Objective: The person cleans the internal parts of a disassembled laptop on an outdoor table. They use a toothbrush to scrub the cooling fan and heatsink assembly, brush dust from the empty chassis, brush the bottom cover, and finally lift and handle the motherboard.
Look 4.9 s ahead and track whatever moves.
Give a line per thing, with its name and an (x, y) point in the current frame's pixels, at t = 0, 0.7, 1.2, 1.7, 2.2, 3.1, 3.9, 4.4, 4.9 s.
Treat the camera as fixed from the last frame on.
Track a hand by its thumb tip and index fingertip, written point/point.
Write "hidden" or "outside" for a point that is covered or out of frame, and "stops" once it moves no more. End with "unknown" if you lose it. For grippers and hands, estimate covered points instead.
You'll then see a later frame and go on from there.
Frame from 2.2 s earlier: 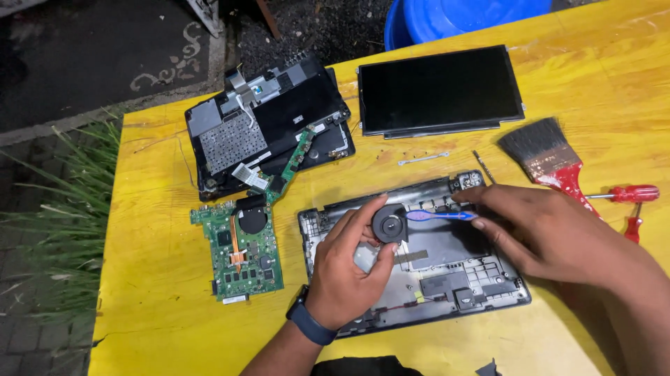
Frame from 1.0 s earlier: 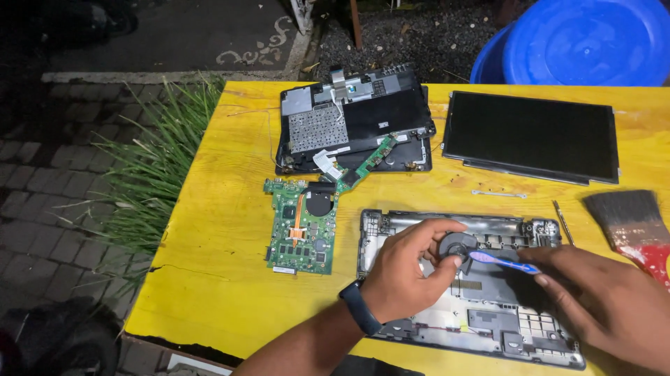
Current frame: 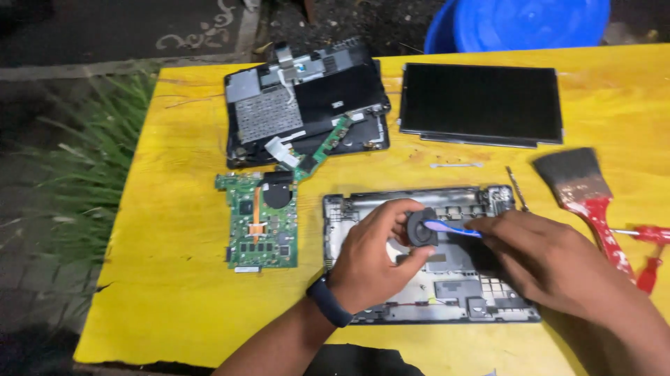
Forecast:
small black laptop cooling fan: (421, 228) (428, 235) (426, 233) (429, 237) (422, 227) (428, 232) (412, 222) (406, 215) (414, 233)
blue toothbrush: (471, 233) (472, 239) (474, 234) (475, 239) (472, 246) (465, 249) (480, 234) (469, 244) (475, 237)
left hand: (430, 251)/(421, 209) (430, 256)/(429, 217) (432, 253)/(428, 215) (433, 257)/(431, 220) (429, 249)/(421, 208) (434, 256)/(430, 214) (411, 232)/(414, 205) (405, 227)/(405, 198) (404, 232)/(419, 206)
right hand: (496, 252)/(473, 231) (502, 256)/(466, 229) (520, 250)/(478, 231) (512, 252)/(469, 232) (500, 262)/(464, 241) (486, 264)/(459, 242) (497, 248)/(479, 229) (485, 259)/(465, 236) (489, 250)/(469, 226)

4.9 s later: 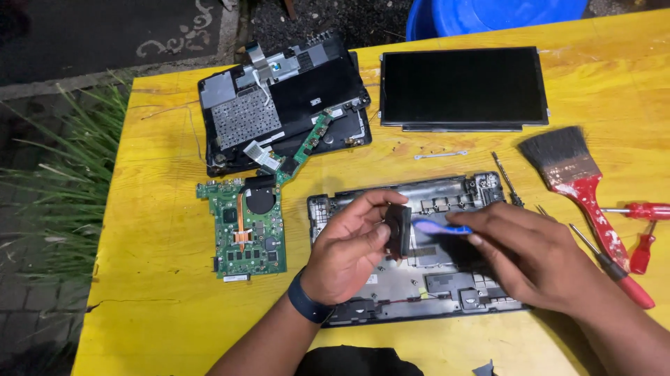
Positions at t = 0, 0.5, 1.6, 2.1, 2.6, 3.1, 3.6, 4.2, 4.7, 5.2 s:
small black laptop cooling fan: (398, 230) (399, 232) (401, 232) (400, 230) (407, 233) (402, 228) (412, 242) (415, 247) (420, 260) (420, 263)
blue toothbrush: (461, 230) (452, 269) (441, 244) (442, 244) (458, 223) (455, 250) (473, 213) (481, 250) (478, 250) (457, 269)
left hand: (388, 230)/(402, 202) (389, 223)/(405, 201) (395, 226)/(413, 205) (391, 224)/(408, 203) (399, 230)/(410, 208) (396, 228)/(403, 204) (404, 238)/(418, 220) (405, 239)/(423, 225) (415, 254)/(434, 242) (416, 258)/(433, 248)
right hand: (476, 242)/(454, 218) (475, 269)/(442, 253) (468, 255)/(438, 231) (470, 256)/(437, 233) (477, 240)/(450, 209) (474, 253)/(446, 233) (499, 227)/(468, 203) (495, 250)/(472, 226) (508, 242)/(474, 224) (479, 258)/(451, 240)

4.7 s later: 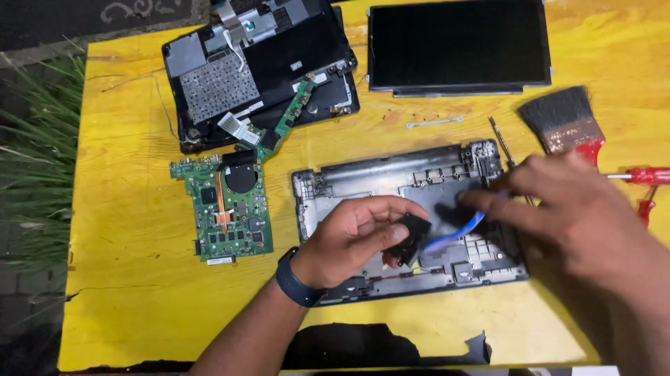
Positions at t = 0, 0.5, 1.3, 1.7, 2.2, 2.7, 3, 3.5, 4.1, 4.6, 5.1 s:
small black laptop cooling fan: (410, 238) (410, 241) (404, 236) (404, 235) (408, 241) (385, 197) (379, 188) (377, 187) (366, 183) (365, 174) (381, 185)
blue toothbrush: (471, 225) (450, 245) (498, 210) (472, 209) (452, 238) (471, 183) (434, 203) (431, 201) (423, 202) (426, 202) (432, 186)
left hand: (406, 233)/(426, 218) (406, 237)/(425, 225) (397, 222)/(422, 215) (396, 226)/(421, 216) (401, 229)/(426, 223) (382, 198)/(387, 161) (379, 200)/(374, 171) (374, 193)/(367, 173) (358, 187)/(356, 153) (366, 187)/(355, 145) (374, 196)/(371, 163)
right hand: (503, 214)/(468, 197) (473, 233)/(444, 216) (529, 188)/(502, 183) (496, 197)/(472, 188) (481, 221)/(445, 220) (477, 197)/(458, 188) (440, 221)/(424, 212) (434, 224)/(418, 214) (426, 225)/(410, 216) (430, 225)/(413, 213) (429, 211)/(413, 208)

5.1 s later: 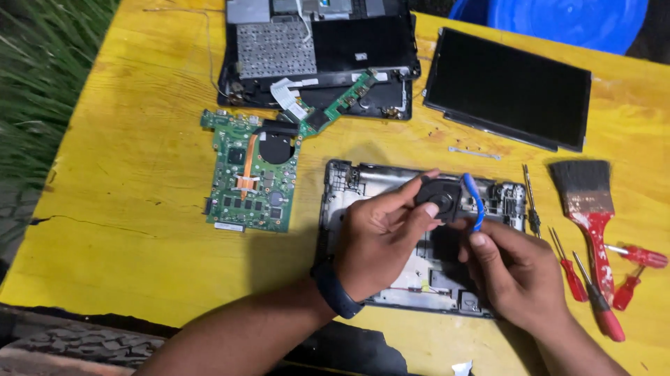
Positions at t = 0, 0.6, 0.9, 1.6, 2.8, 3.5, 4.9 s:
small black laptop cooling fan: (439, 200) (435, 194) (436, 193) (447, 213) (434, 206) (434, 206) (439, 209)
blue toothbrush: (481, 214) (474, 217) (471, 220) (479, 222) (508, 216) (489, 234) (477, 228)
left hand: (434, 208)/(430, 175) (431, 207)/(426, 193) (431, 205)/(430, 186) (440, 221)/(440, 208) (422, 202)/(433, 184) (429, 198)/(445, 179) (438, 214)/(433, 206)
right hand: (472, 237)/(453, 229) (464, 243)/(443, 236) (464, 247)/(441, 240) (468, 250)/(445, 244) (499, 236)/(474, 235) (493, 246)/(478, 229) (476, 251)/(451, 246)

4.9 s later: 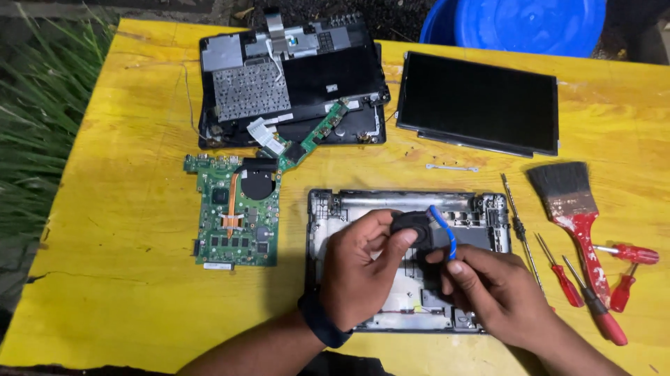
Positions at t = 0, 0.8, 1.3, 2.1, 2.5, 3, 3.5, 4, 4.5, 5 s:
small black laptop cooling fan: (411, 229) (406, 223) (394, 213) (397, 209) (393, 208) (415, 230) (405, 218) (404, 217) (404, 216) (407, 225)
left hand: (409, 234)/(406, 226) (409, 231)/(404, 222) (400, 224)/(394, 195) (398, 220)/(394, 197) (393, 218)/(391, 192) (416, 240)/(421, 228) (406, 228)/(405, 214) (404, 225)/(407, 212) (400, 225)/(410, 221) (403, 229)/(408, 223)

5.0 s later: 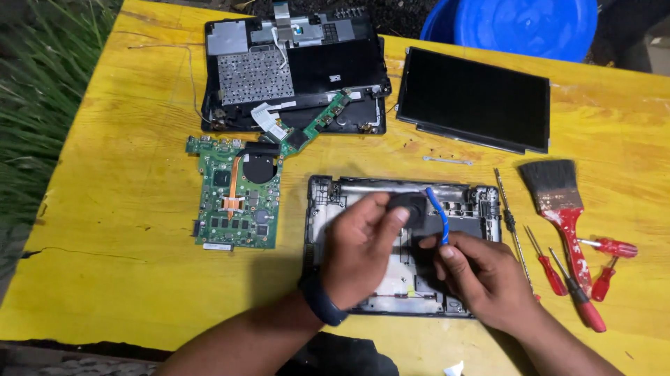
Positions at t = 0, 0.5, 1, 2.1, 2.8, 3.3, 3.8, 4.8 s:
small black laptop cooling fan: (407, 210) (390, 196) (410, 211) (411, 212) (396, 192) (409, 200) (423, 205) (422, 208)
blue toothbrush: (445, 227) (434, 237) (446, 226) (452, 228) (447, 231) (472, 236) (434, 275) (476, 242)
left hand: (404, 213)/(408, 209) (387, 198)/(391, 190) (407, 217)/(410, 215) (405, 215)/(400, 212) (403, 210)/(397, 171) (404, 224)/(410, 178) (411, 224)/(410, 190) (406, 227)/(413, 195)
right hand: (444, 252)/(424, 248) (434, 260)/(416, 256) (444, 248)/(426, 246) (453, 247)/(434, 236) (450, 249)/(433, 238) (466, 257)/(462, 214) (438, 284)/(417, 259) (474, 258)/(472, 213)

